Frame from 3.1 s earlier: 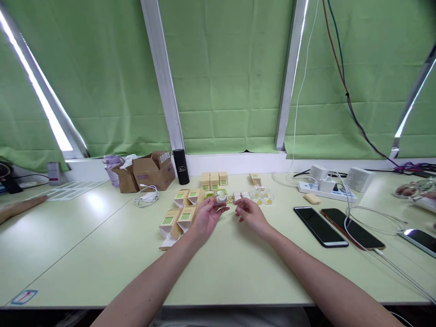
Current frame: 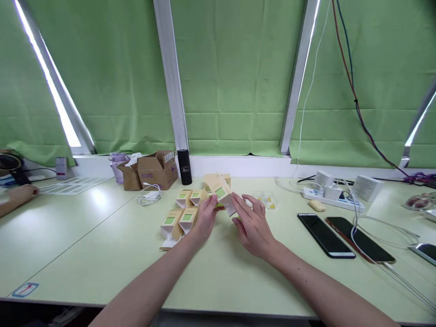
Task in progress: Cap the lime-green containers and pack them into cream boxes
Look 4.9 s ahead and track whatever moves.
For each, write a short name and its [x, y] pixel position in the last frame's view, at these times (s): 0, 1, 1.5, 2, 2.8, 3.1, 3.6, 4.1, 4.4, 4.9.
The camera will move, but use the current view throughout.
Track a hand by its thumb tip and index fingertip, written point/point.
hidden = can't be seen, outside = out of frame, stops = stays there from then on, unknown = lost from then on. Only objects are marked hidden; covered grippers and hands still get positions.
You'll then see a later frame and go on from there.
cream cardboard box with green label: [222, 193] [238, 210] [237, 213] [224, 194] [233, 200] stops
left hand: [217, 195]/[223, 199] [223, 212]/[228, 200] [227, 212]/[228, 202] [222, 201]/[213, 187] [226, 202]/[223, 194] [228, 207]/[223, 194] [231, 211]/[232, 198] stops
right hand: [238, 218]/[232, 196] [249, 208]/[247, 195] [248, 209]/[246, 196] [246, 210]/[245, 195] [245, 213]/[236, 201] [245, 208]/[238, 195] [244, 210]/[238, 196] [241, 212]/[236, 198] stops

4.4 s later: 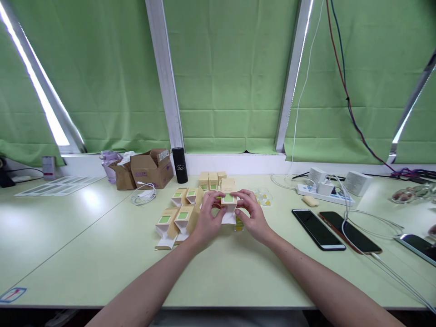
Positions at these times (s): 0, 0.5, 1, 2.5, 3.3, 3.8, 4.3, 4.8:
left hand: [226, 206]/[225, 198] [227, 207]/[226, 198] [232, 215]/[229, 195] [228, 207]/[224, 197] stops

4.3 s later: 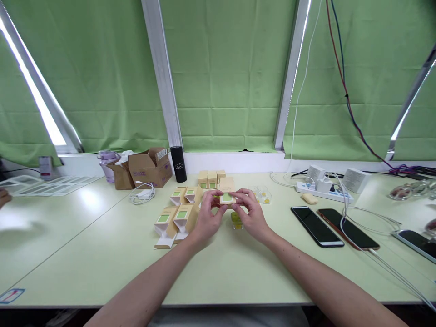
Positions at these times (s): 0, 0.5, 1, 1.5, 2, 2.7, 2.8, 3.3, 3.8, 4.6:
cream cardboard box with green label: [227, 194] [228, 192] [229, 188] [222, 189] [215, 194] [219, 199] [221, 202] [225, 210] [226, 213] [227, 214]
lime-green capped container: [236, 220] [236, 220] [236, 220] [236, 220] [236, 220] [236, 216] [237, 213] [240, 209] stops
left hand: [226, 204]/[222, 196] [225, 205]/[224, 193] [226, 205]/[224, 188] [223, 201]/[217, 187] [222, 199]/[213, 188] [220, 207]/[215, 197] [220, 210]/[216, 199] [223, 211]/[218, 195] [221, 202]/[223, 199] [214, 209]/[220, 195]
right hand: [233, 204]/[229, 195] [234, 205]/[231, 192] [231, 210]/[227, 195] [230, 217]/[222, 202] [231, 220]/[221, 201] [237, 224]/[231, 210] [239, 220]/[234, 208] [241, 216]/[238, 205] [241, 216]/[239, 205] [243, 216]/[239, 208]

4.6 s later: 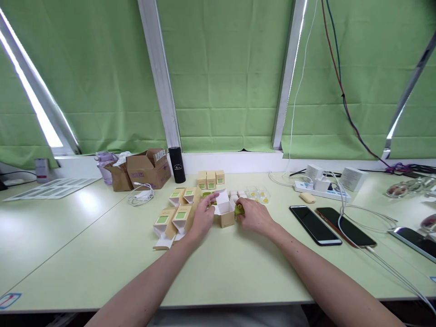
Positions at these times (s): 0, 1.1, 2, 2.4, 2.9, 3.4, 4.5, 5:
lime-green capped container: [239, 210] [231, 197] [231, 204] [231, 208] [229, 211] stops
right hand: [242, 217]/[238, 208] [234, 202]/[233, 191] [234, 208]/[230, 199] [234, 214]/[231, 206] [233, 213]/[231, 209] [233, 209]/[231, 212] [236, 208]/[231, 212] [242, 203]/[235, 203]

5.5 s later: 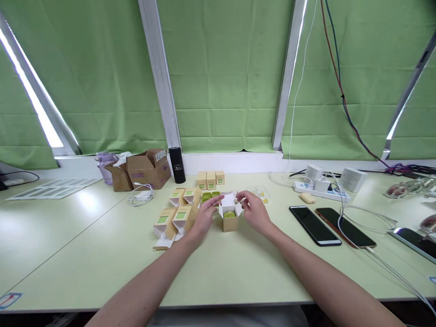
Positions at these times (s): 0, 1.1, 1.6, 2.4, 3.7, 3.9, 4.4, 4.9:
right hand: [245, 203]/[237, 200] [236, 206]/[236, 198] [234, 207]/[235, 198] [233, 209]/[234, 198] [233, 209]/[233, 198] [236, 208]/[233, 199] [235, 209]/[234, 206] [235, 211]/[234, 209]

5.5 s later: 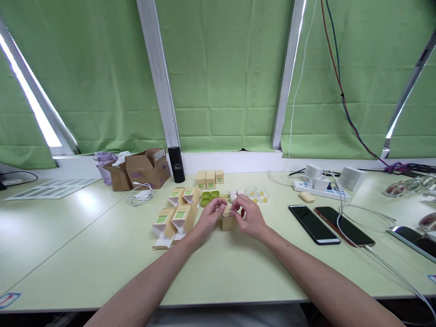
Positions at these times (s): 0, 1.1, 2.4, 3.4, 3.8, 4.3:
left hand: [227, 204]/[227, 207] [229, 209]/[228, 206] [227, 211]/[227, 206] [224, 204]/[224, 204] [218, 201]/[219, 202] [222, 203]/[222, 202]

